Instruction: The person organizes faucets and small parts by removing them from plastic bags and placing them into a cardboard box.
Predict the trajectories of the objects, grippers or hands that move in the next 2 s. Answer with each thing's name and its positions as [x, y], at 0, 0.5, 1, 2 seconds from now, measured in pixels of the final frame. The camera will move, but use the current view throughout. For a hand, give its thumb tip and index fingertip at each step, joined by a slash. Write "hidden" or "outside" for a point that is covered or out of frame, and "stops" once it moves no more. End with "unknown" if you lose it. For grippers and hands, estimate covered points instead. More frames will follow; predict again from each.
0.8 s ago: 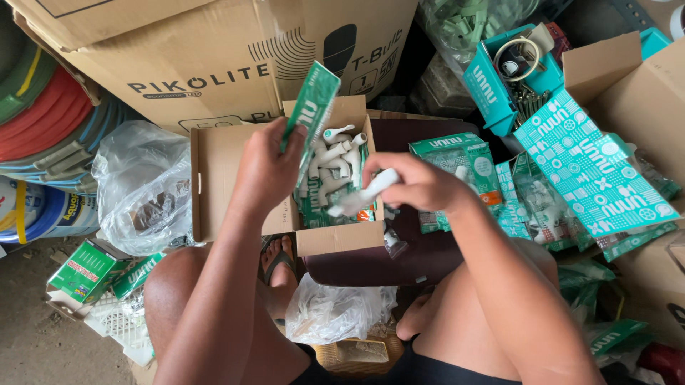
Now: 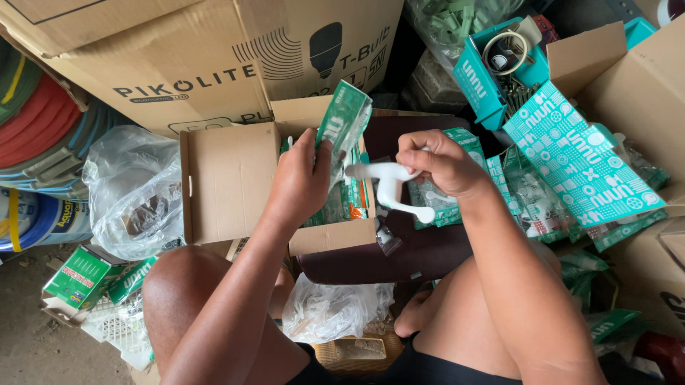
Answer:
green UNNU plastic packaging bag: [344, 126] [348, 131] [356, 137] [366, 140]
white plastic faucet: [390, 184] [380, 204] [379, 200] [375, 159]
left hand: [328, 148]/[324, 167] [332, 154]/[329, 169] [334, 164]/[334, 152] [345, 168]/[341, 164]
right hand: [400, 167]/[403, 174] [377, 192]/[352, 165] [373, 187]/[363, 177] [370, 165]/[372, 159]

